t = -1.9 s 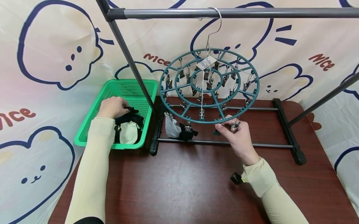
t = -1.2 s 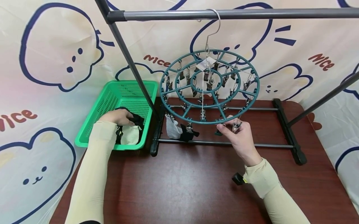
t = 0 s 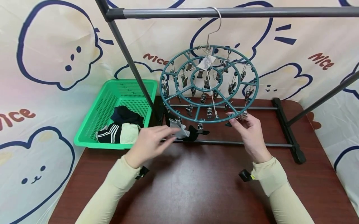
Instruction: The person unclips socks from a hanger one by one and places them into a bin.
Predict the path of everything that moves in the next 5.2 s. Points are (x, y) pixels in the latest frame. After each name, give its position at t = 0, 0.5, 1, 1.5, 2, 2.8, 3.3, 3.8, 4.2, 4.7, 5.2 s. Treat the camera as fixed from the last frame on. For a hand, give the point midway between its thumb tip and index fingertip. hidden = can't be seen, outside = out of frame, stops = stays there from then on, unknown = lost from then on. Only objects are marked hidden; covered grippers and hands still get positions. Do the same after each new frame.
black sock: (194, 134) (194, 134) (208, 135) (205, 139) (208, 141) (208, 140) (212, 141) (208, 151) (187, 159) (157, 125) (125, 111)
left hand: (175, 134) (194, 132) (202, 141) (200, 145) (199, 145) (198, 146) (201, 148) (198, 150) (179, 138) (136, 114) (100, 89)
right hand: (225, 115) (230, 117) (216, 124) (201, 130) (204, 131) (207, 130) (209, 129) stops

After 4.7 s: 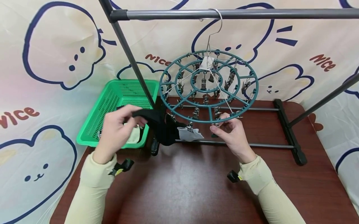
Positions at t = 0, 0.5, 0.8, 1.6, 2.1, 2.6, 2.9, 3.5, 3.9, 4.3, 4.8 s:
black sock: (159, 124) (127, 110) (120, 100) (125, 100) (127, 109) (130, 110) stops
left hand: (139, 114) (103, 89) (104, 80) (113, 83) (120, 102) (126, 112) (127, 116) (129, 116) (129, 124) (129, 123) (131, 113)

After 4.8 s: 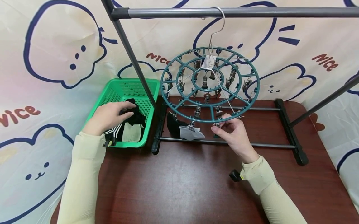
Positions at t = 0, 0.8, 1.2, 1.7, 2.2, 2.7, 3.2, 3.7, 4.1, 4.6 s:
gray sock: (191, 133) (191, 133) (201, 135) (207, 137) (205, 145) (205, 144) (204, 144) stops
left hand: (132, 112) (183, 136) (190, 137) (195, 139) stops
right hand: (211, 127) (216, 126) (221, 124) (230, 117) (215, 127) (203, 129) stops

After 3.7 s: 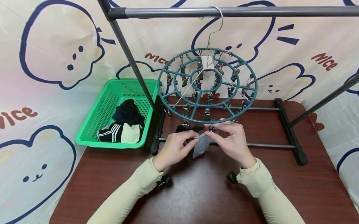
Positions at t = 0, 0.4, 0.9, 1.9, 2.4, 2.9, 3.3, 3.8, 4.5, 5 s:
gray sock: (201, 144) (201, 145) (200, 145) (192, 148) (185, 144) (169, 133) (158, 126) (140, 114) (120, 107) (114, 109)
left hand: (196, 139) (195, 139) (195, 140) (187, 143) (177, 138) (159, 125) (145, 117) (125, 106) (104, 99) (100, 102)

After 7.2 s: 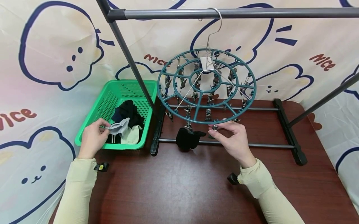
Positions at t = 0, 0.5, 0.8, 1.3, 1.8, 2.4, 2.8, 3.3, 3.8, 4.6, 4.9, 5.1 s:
gray sock: (119, 127) (119, 128) (119, 128) (117, 127) (116, 126) (116, 126) (112, 128) stops
black sock: (188, 139) (188, 139) (188, 139) (188, 139) (188, 139) (188, 139) (188, 139) (188, 139) (188, 139) (188, 139) (188, 139) (208, 141)
left hand: (105, 127) (104, 128) (106, 128) (102, 126) (105, 127) (105, 126) (103, 119) (122, 120) (137, 125) (187, 139) (199, 141) (202, 140)
right hand: (207, 129) (207, 129) (207, 129) (207, 129) (207, 129) (207, 129) (207, 129) (209, 128) (214, 122) (227, 115) (235, 119) (225, 124)

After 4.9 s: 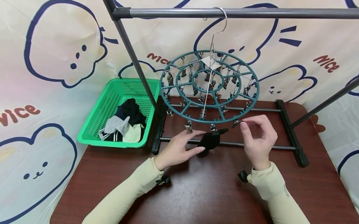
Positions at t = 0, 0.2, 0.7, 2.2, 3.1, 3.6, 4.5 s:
black sock: (210, 141) (210, 141) (208, 144) (205, 145) (205, 146) (204, 147) (194, 148)
left hand: (201, 141) (204, 140) (203, 141) (198, 142) (202, 141) (200, 142) (188, 144)
right hand: (238, 119) (228, 124) (207, 126) (204, 129) (206, 128) (207, 126) (207, 125)

